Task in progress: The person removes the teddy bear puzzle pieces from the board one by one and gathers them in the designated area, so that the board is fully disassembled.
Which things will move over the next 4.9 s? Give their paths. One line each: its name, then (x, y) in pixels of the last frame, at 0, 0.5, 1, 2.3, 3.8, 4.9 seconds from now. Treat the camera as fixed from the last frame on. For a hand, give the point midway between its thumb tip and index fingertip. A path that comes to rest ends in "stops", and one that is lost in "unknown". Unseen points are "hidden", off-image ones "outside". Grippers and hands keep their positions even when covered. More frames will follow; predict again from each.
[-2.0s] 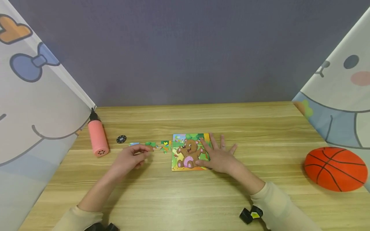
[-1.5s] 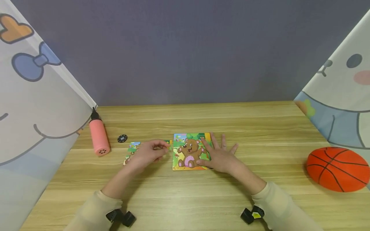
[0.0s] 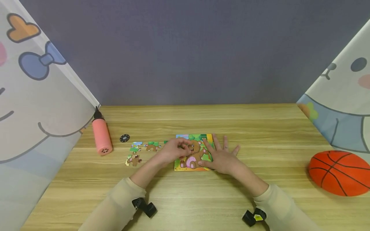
puzzle piece with bear's mouth and chest: (195, 151) (195, 151) (195, 151) (194, 149) (160, 154) (148, 161)
left hand: (191, 150) (193, 150) (193, 149) (189, 146) (154, 153) (143, 160)

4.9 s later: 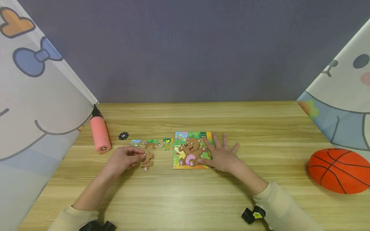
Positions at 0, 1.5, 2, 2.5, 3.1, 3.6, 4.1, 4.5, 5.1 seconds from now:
left hand: (142, 158) (155, 151) (170, 150) (181, 151) (193, 152) (199, 149) stops

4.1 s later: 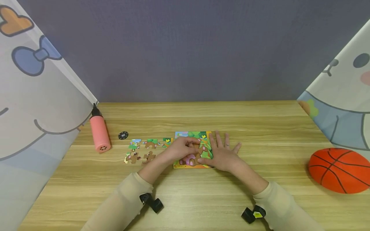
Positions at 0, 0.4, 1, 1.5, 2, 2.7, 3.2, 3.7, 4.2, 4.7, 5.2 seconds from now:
puzzle piece with bear's paw and green leaves: (205, 150) (206, 149) (206, 149) (204, 147) (196, 146) (182, 147) (176, 150) (170, 154) (167, 158) stops
left hand: (200, 149) (199, 148) (200, 147) (198, 144) (191, 143) (176, 145) (169, 148) (164, 153) (161, 157) (159, 158) (164, 157)

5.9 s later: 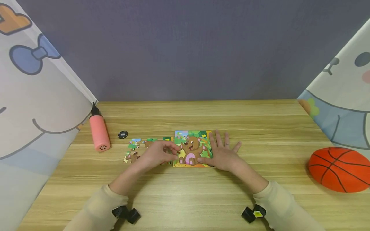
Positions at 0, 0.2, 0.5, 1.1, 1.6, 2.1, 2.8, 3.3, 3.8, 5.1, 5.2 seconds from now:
yellow corner puzzle piece with bear's foot: (182, 160) (182, 160) (182, 160) (182, 159) (182, 159) (182, 158) (182, 158) (182, 158) (177, 155) (154, 164) (153, 164)
left hand: (178, 158) (181, 160) (182, 161) (181, 159) (181, 159) (181, 158) (181, 156) (181, 156) (174, 150) (151, 159) (149, 159)

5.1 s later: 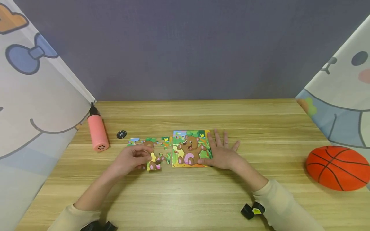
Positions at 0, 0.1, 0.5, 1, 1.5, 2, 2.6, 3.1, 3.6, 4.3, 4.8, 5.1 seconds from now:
yellow corner puzzle piece with bear's foot: (153, 164) (152, 164) (145, 167) (138, 170) (130, 173) (123, 176) stops
left hand: (149, 158) (147, 159) (141, 161) (134, 164) (126, 167) (121, 170) (120, 166) (131, 162) (152, 158) (171, 158) (183, 159) (188, 159)

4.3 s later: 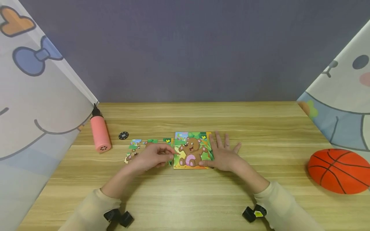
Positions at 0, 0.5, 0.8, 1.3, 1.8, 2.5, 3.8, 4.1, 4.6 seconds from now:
puzzle piece with bear's pink belly and leg: (194, 162) (194, 162) (194, 162) (194, 162) (194, 161) (195, 159) (166, 161) (158, 165) (149, 172)
left hand: (173, 159) (184, 160) (190, 160) (191, 160) (191, 161) (190, 159) (159, 161) (151, 165) (142, 172)

